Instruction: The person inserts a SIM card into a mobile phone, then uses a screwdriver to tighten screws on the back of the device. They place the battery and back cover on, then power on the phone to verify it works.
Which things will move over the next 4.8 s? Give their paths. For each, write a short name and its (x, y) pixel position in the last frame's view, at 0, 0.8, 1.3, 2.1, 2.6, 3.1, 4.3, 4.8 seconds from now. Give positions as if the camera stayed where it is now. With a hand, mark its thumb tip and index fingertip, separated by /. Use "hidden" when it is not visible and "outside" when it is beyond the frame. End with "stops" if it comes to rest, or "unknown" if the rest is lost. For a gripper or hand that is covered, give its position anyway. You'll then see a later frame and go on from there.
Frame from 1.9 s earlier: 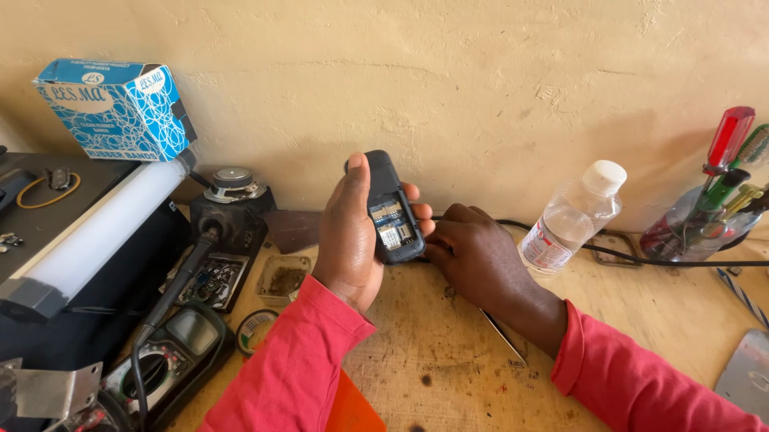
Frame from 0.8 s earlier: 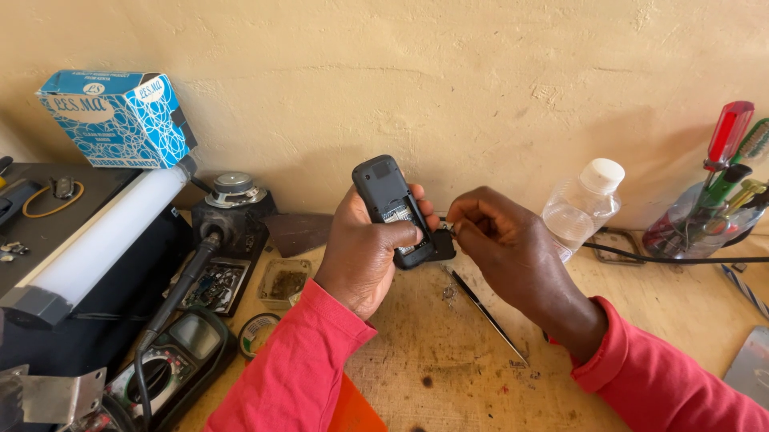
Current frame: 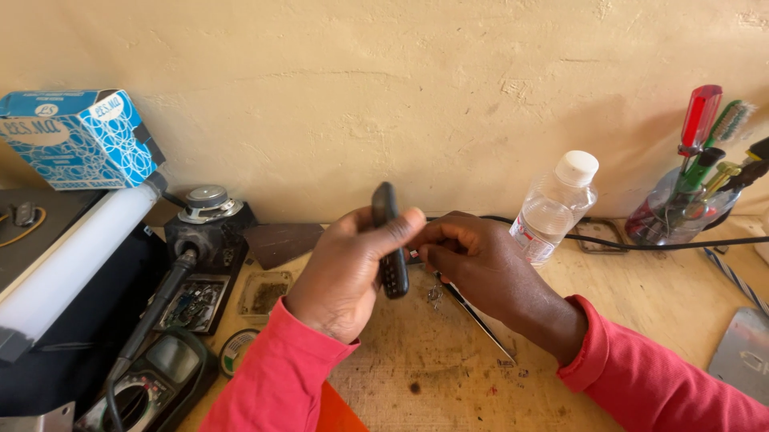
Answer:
black mobile phone: (390, 240) (387, 235) (388, 234) (396, 230) (394, 227) (396, 225) (385, 215) (384, 213)
small SIM card: (415, 253) hidden hidden (428, 220) (433, 220) hidden hidden hidden
left hand: (424, 211)/(408, 208) (396, 234)/(389, 191) (406, 237)/(392, 196) (404, 222)/(387, 196) (402, 223)/(384, 192) (413, 226)/(392, 193) (391, 219)/(367, 192) (394, 221)/(369, 190)
right hand: (426, 253)/(420, 254) (437, 229)/(421, 229) (417, 243)/(416, 235) (445, 215)/(432, 212) (446, 220)/(437, 213) (443, 232)/(435, 229) (464, 242)/(416, 206) (461, 260)/(413, 210)

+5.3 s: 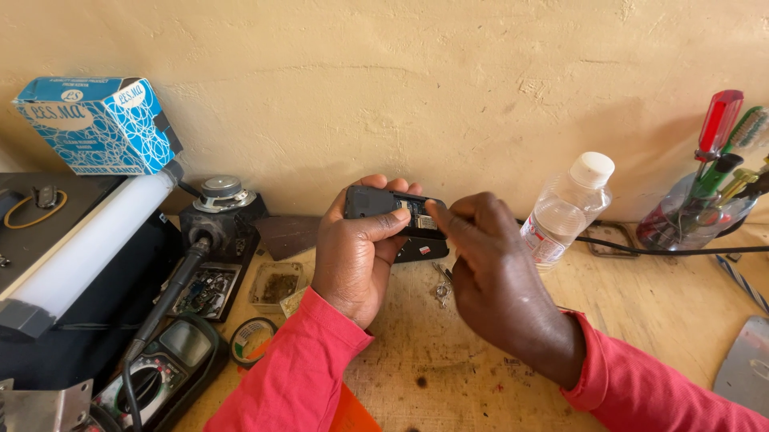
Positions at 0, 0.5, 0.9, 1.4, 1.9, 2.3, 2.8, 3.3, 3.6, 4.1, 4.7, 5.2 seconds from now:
black mobile phone: (396, 211) (400, 212) (402, 213) (402, 213) (403, 215) (402, 214) (370, 200) (377, 208) (384, 210) (409, 231) stops
small red and white SIM card: (424, 250) (424, 250) (424, 250) (424, 250) (424, 250) (424, 250) (424, 250) (424, 242) (424, 238) (424, 230) (413, 254) (410, 248)
left hand: (406, 217)/(382, 186) (406, 215)/(386, 187) (403, 218)/(385, 189) (404, 218)/(386, 187) (405, 220)/(388, 189) (405, 214)/(387, 186) (372, 174)/(357, 185) (386, 180)/(364, 174) (377, 183)/(370, 177) (406, 197)/(411, 202) stops
right hand: (470, 247)/(429, 196) (477, 231)/(439, 215) (478, 230)/(437, 206) (477, 228)/(433, 207) (469, 229)/(434, 207) (467, 236)/(429, 215) (435, 233)/(424, 229) (428, 242)/(434, 242) (443, 228)/(447, 230) (430, 234)/(422, 226) (421, 246)/(415, 253) (422, 248)/(412, 241)

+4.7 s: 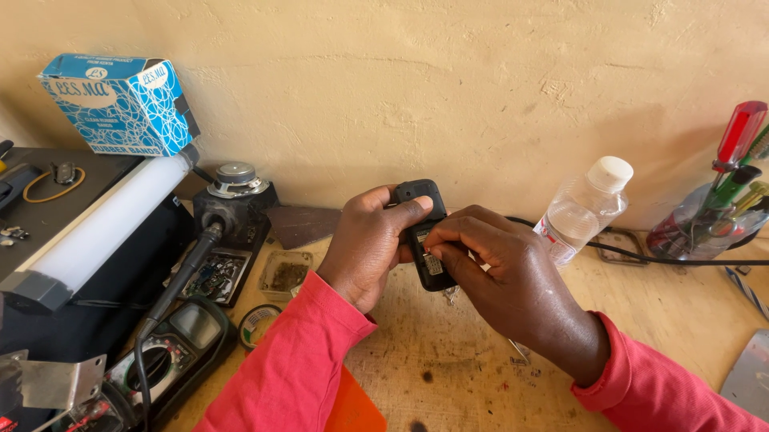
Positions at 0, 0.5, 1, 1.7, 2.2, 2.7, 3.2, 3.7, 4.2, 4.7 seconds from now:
right hand: (437, 243)/(431, 250) (438, 245)/(429, 238) (456, 262)/(422, 253) (449, 271)/(424, 253) (446, 272)/(420, 251) (429, 263)/(424, 257) (435, 251)/(435, 241) (434, 254)/(430, 247) (434, 255)/(431, 252) (436, 249)/(432, 250)

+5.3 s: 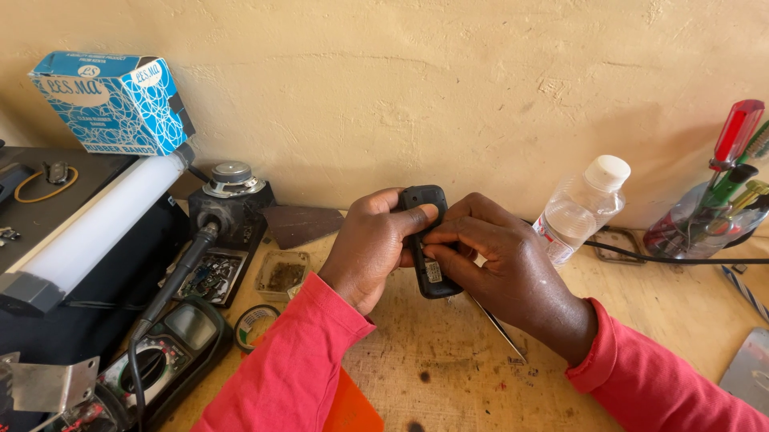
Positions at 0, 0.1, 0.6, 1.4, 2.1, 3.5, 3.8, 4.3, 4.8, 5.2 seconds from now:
black mobile phone: (430, 240) (430, 241) (430, 240) (430, 233) (360, 194) (320, 236) (332, 231) (348, 236) stops
green and black screwdriver: (721, 192) (721, 192) (721, 192) (721, 192) (721, 192) hidden (440, 240) (448, 246) (442, 248) (463, 238)
left hand: (436, 208)/(441, 213) (436, 209)/(441, 213) (435, 208)/(443, 211) (431, 201)/(442, 197) (356, 150)/(363, 154) (299, 183)/(325, 191) (316, 175)/(333, 191) (344, 180)/(356, 187) (347, 186)/(349, 188) (359, 200)/(356, 193)
right hand: (432, 246)/(427, 245) (432, 246)/(428, 246) (432, 245)/(430, 244) (464, 215)/(454, 206) (471, 227)/(467, 231) unknown

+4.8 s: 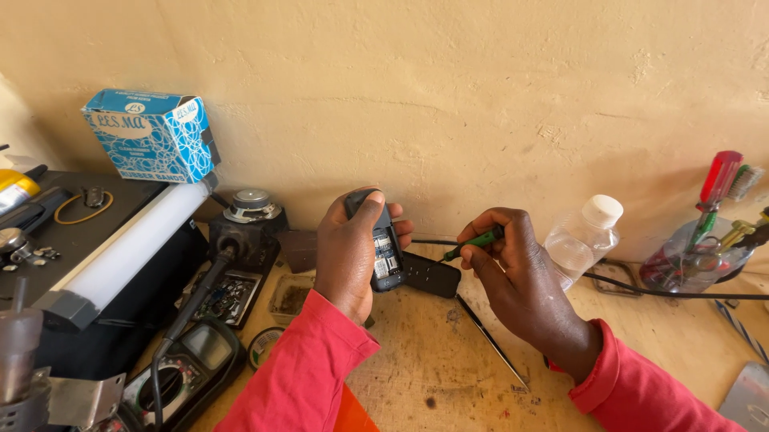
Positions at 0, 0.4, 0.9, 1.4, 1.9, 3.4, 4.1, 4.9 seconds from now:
black mobile phone: (377, 239) (381, 241) (397, 260) (398, 259) (397, 258) (407, 264) stops
green and black screwdriver: (472, 244) (492, 232) (512, 223) (516, 222) (516, 221) (509, 228) (508, 232) (497, 238)
left hand: (380, 194)/(380, 196) (392, 206)/(387, 201) (429, 233)/(425, 233) (433, 242)/(423, 230) (434, 242)/(424, 230) (442, 249)/(435, 231) stops
right hand: (469, 248)/(476, 223) (491, 238)/(508, 212) (515, 226)/(539, 206) (518, 226)/(546, 207) (519, 225)/(548, 207) (504, 244)/(534, 226) (502, 250)/(529, 234) (499, 231)/(497, 226)

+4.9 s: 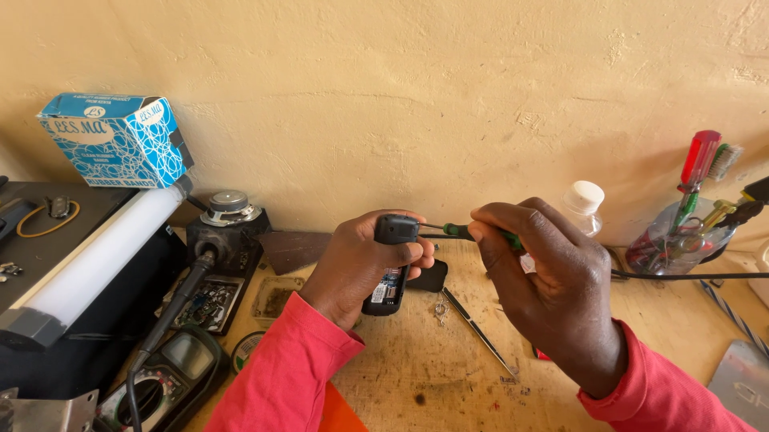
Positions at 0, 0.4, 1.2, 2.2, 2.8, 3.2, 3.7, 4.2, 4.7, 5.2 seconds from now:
black mobile phone: (390, 264) (389, 264) (388, 263) (387, 261) (357, 237) (363, 240) (400, 263) stops
green and black screwdriver: (471, 233) (469, 232) (477, 222) (473, 219) (458, 248) (478, 236) (456, 232) (457, 234) (477, 235) (466, 229)
left hand: (422, 248)/(424, 227) (420, 247)/(420, 226) (419, 246)/(420, 227) (416, 241)/(414, 222) (364, 208)/(360, 199) (372, 211)/(364, 194) (426, 239)/(428, 218) (424, 236)/(424, 217) (425, 243)/(437, 214) (421, 238)/(433, 214)
right hand: (479, 225)/(476, 219) (470, 223)/(473, 207) (465, 224)/(473, 197) (459, 225)/(468, 206) (444, 255)/(447, 249) (462, 239)/(474, 232) (463, 249)/(462, 247) (462, 249)/(460, 250) (463, 226)/(472, 227) (458, 228)/(461, 219)

